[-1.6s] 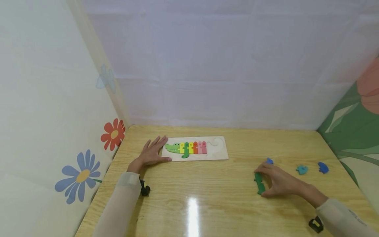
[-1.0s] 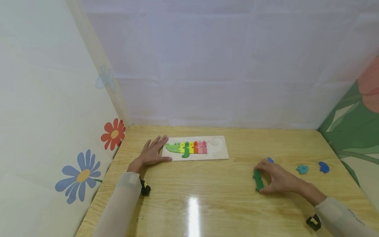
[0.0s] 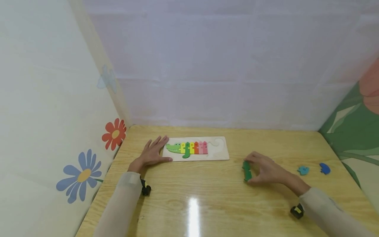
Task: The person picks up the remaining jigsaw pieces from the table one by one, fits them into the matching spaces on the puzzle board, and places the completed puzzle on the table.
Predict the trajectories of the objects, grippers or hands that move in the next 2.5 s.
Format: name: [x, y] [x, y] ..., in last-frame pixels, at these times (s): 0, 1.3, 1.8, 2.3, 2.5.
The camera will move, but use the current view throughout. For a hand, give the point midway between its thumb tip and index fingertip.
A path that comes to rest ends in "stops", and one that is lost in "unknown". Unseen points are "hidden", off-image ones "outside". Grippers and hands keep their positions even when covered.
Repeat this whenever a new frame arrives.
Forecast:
dark green leg puzzle piece: [247, 171] [236, 156] [231, 153] [228, 150] [226, 149]
right hand: [239, 172] [229, 158] [224, 153] [220, 150] [219, 150]

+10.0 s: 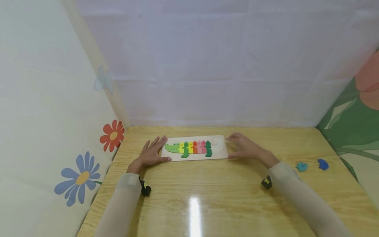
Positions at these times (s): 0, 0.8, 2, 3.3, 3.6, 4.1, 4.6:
right hand: [221, 148] [230, 149] [246, 152] [259, 159] [261, 160] stops

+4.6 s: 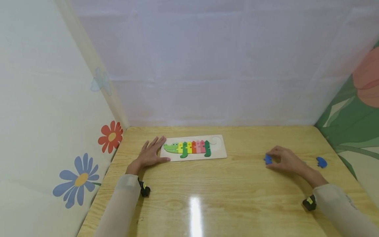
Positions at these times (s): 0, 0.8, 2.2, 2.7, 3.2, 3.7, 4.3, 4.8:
medium blue puzzle piece: [268, 159] [267, 159] [264, 158] [261, 157] [257, 156] [251, 154] [244, 152] [239, 151]
right hand: [260, 161] [259, 161] [255, 160] [253, 159] [248, 158] [243, 156] [235, 154] [231, 153]

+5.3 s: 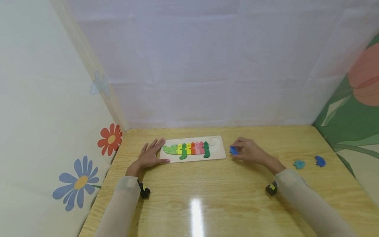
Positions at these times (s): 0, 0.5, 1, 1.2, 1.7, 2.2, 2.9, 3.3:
medium blue puzzle piece: [234, 151] [228, 149] [224, 147] [222, 147] [219, 148] [215, 147] [212, 147] hidden
right hand: [225, 152] [220, 151] [215, 150] [214, 150] [210, 150] [206, 149] [204, 148] unknown

